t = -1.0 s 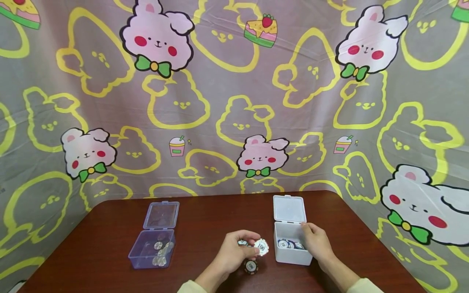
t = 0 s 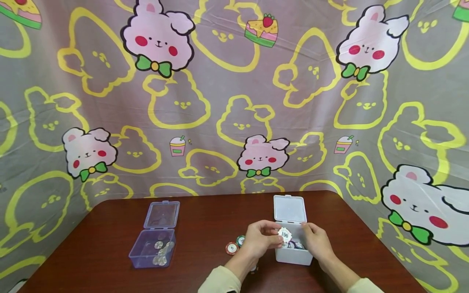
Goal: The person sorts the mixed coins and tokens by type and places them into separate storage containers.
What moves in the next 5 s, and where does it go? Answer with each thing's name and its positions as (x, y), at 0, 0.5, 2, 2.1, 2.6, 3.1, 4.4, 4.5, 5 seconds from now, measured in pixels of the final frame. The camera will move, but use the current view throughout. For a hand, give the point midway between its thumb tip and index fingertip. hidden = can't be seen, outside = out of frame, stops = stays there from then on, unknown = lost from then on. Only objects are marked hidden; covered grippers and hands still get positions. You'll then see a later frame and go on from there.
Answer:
red poker chip: (232, 248) (232, 248) (232, 248) (232, 248) (232, 249) (232, 249) (235, 250) (236, 249) (250, 244)
left hand: (283, 235) (278, 236) (233, 245) (234, 246) (233, 252) (233, 252) (235, 250) (236, 249) (249, 244)

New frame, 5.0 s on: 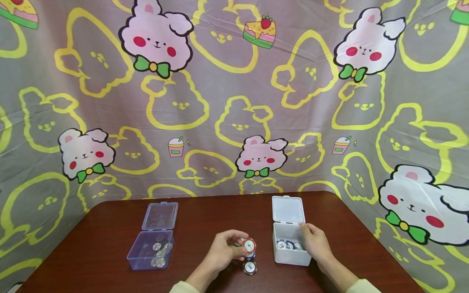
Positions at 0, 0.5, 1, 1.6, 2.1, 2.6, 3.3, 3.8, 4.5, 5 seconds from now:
red poker chip: (249, 245) (266, 240) (279, 237) (289, 242) stops
left hand: (247, 245) (264, 240) (277, 236) (280, 234) (262, 235) (245, 237) (244, 243) stops

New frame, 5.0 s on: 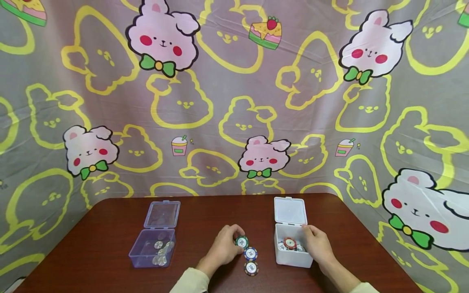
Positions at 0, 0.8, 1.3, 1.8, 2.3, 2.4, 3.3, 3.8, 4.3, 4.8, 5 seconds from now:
green poker chip: (242, 243) (240, 246) (251, 246) (270, 243) (283, 241) (285, 240) hidden hidden hidden hidden hidden
left hand: (243, 245) (239, 247) (250, 247) (269, 244) (282, 239) (282, 239) (265, 239) (255, 243) (257, 248) (255, 254) (255, 255)

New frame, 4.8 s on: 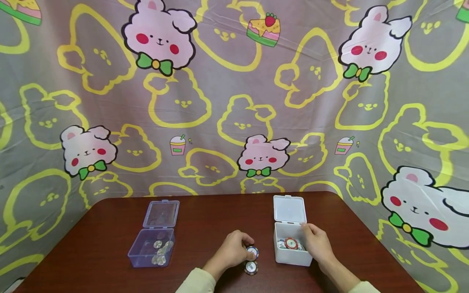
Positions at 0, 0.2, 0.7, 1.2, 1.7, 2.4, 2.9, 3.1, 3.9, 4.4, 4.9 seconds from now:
blue poker chip: (252, 252) (252, 253) (252, 252) (250, 253) (249, 253) (263, 244) (273, 241) (277, 239) (281, 246) stops
left hand: (255, 253) (254, 254) (254, 253) (250, 251) (249, 251) (262, 242) (273, 238) (276, 237) (270, 241) (259, 256) (253, 265)

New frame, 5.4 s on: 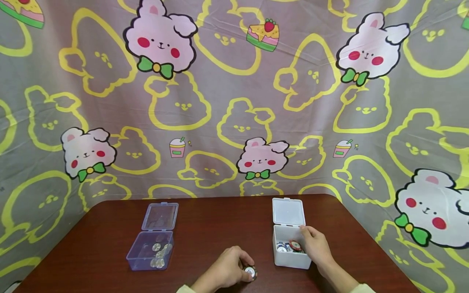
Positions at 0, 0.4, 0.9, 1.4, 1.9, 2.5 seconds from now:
brown poker chip: (250, 273) (250, 273) (249, 272) (254, 262) (267, 246) (282, 239)
left hand: (253, 275) (252, 276) (251, 273) (257, 260) (269, 243) (280, 236)

